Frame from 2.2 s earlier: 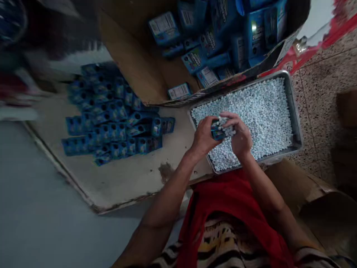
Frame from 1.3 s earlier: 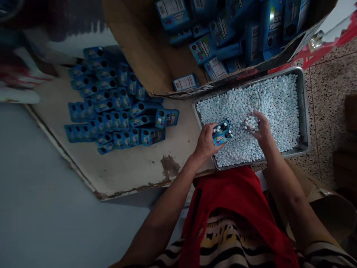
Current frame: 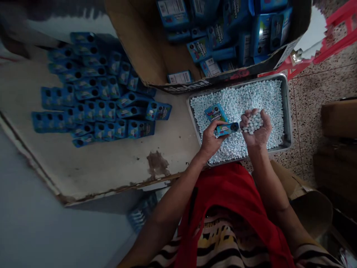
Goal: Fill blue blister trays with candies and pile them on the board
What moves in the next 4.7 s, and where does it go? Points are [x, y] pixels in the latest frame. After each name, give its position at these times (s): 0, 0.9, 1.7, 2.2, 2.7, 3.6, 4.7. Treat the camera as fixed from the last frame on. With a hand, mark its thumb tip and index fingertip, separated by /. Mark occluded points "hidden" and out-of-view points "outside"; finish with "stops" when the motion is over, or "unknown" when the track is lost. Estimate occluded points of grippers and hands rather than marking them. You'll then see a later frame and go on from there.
blue candy container: [226, 129] [215, 128] [176, 129] [217, 129] [167, 132] [158, 126] [158, 126]
left hand: [229, 135]/[226, 124] [217, 131]/[213, 123] [177, 132]/[169, 127] [219, 132]/[214, 125] [170, 134]/[159, 131] [220, 124]/[216, 116] [210, 124]/[214, 116]
right hand: [262, 107]/[254, 115] [254, 122]/[254, 121] [241, 110]/[244, 115] [227, 104]/[226, 121] [247, 119]/[249, 121] [255, 105]/[253, 118] [247, 103]/[245, 106]

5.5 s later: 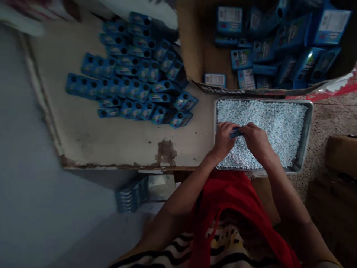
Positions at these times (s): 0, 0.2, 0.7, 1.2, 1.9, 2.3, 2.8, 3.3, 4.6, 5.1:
blue candy container: [236, 132] [235, 131] [132, 146] [135, 127] stops
blue candy container: [242, 59] [242, 59] [242, 59] [242, 59] [243, 58] [234, 42] [238, 90] [240, 108] hidden [253, 132]
blue candy container: hidden hidden hidden hidden [262, 67] [269, 67] [257, 86] [238, 122] hidden [249, 123]
left hand: [236, 133]/[239, 128] [233, 132]/[238, 127] [135, 143]/[119, 142] [138, 127]/[124, 125] [236, 72]/[241, 47] [227, 63]/[230, 25] [242, 105]/[242, 67] [239, 110]/[237, 109] unknown
right hand: [243, 134]/[237, 134] [241, 132]/[240, 129] [177, 114]/[176, 118] [167, 114]/[169, 117] [269, 75]/[268, 67] [268, 78]/[278, 69] [264, 102]/[271, 86] [240, 127]/[237, 114] [267, 142]/[270, 133] [276, 131]/[271, 131]

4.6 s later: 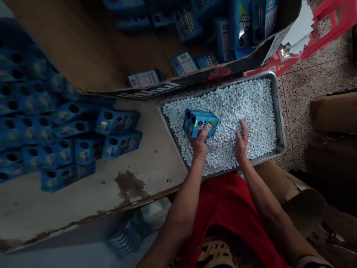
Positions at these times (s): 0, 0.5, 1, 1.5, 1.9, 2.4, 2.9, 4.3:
blue candy container: hidden [213, 129] [214, 137] [210, 139] [201, 137] [211, 135] [202, 139] [191, 139]
blue candy container: hidden [206, 120] [209, 127] [206, 132] [197, 128] [206, 124] [199, 130] [186, 130]
right hand: [240, 133]/[241, 122] [245, 117]/[241, 119] [252, 113]/[237, 114] [238, 127]/[212, 129] [241, 142]/[244, 137] [240, 120]/[237, 118] [233, 119]/[219, 124] [226, 111]/[217, 121]

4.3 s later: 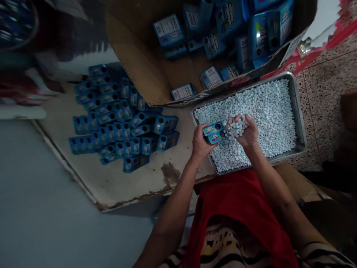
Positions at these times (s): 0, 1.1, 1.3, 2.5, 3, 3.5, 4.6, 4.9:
blue candy container: [215, 137] [221, 137] [222, 135] [221, 140] [221, 140] [217, 137] [207, 134] [200, 139]
blue candy container: [213, 129] [212, 131] [213, 124] [197, 127] [171, 119] stops
left hand: [216, 141]/[209, 127] [218, 135]/[213, 125] [214, 136]/[216, 123] [197, 132]/[197, 121] [183, 125]/[171, 119] [216, 142]/[212, 133] [210, 140]/[204, 132] [203, 145]/[195, 137]
right hand: [245, 113]/[237, 121] [244, 116]/[244, 122] [246, 112]/[246, 118] [248, 118]/[252, 121] [243, 115]/[243, 117] [249, 118]/[249, 121] [238, 124]/[237, 123] [221, 117]/[223, 106]

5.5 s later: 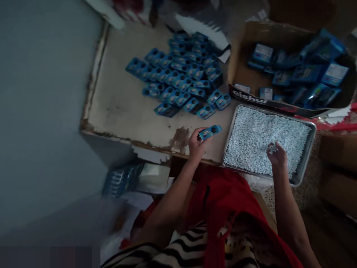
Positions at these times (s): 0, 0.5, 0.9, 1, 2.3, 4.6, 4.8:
blue candy container: [210, 132] [200, 135] [235, 137] [239, 137] hidden [186, 117] [186, 117]
blue candy container: hidden hidden hidden hidden hidden [245, 131] [254, 132]
blue candy container: hidden hidden hidden hidden hidden [250, 138] [259, 139]
left hand: [212, 136]/[207, 130] [201, 138]/[197, 131] [233, 140]/[234, 133] [237, 141]/[239, 134] unknown
right hand: [275, 140]/[276, 144] [271, 137]/[268, 140] unknown

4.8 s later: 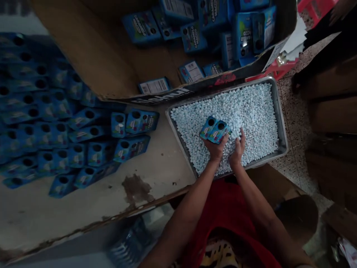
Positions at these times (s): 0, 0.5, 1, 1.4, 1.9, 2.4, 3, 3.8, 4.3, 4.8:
blue candy container: [208, 127] [211, 125] [209, 129] [209, 131] [205, 130] [205, 126] [202, 136] [203, 131] [204, 127] [215, 141]
blue candy container: [219, 132] [217, 136] [209, 139] [210, 142] [209, 139] [211, 136] [204, 151] [206, 141] [207, 138] [215, 142]
left hand: [235, 138]/[220, 126] [219, 143]/[207, 124] [217, 142]/[209, 125] [215, 139]/[209, 125] [214, 141]/[203, 126] [208, 139]/[202, 124] [212, 140]/[200, 127] [205, 145]/[200, 129] [219, 140]/[204, 124] [222, 149]/[214, 137]
right hand: [239, 138]/[240, 128] [254, 121]/[246, 124] [243, 113]/[228, 119] [232, 127]/[215, 130] [234, 113]/[242, 105] [234, 113]/[227, 117] [221, 141]/[204, 133] [235, 116]/[225, 120] [246, 115]/[232, 110] [221, 109]/[229, 99]

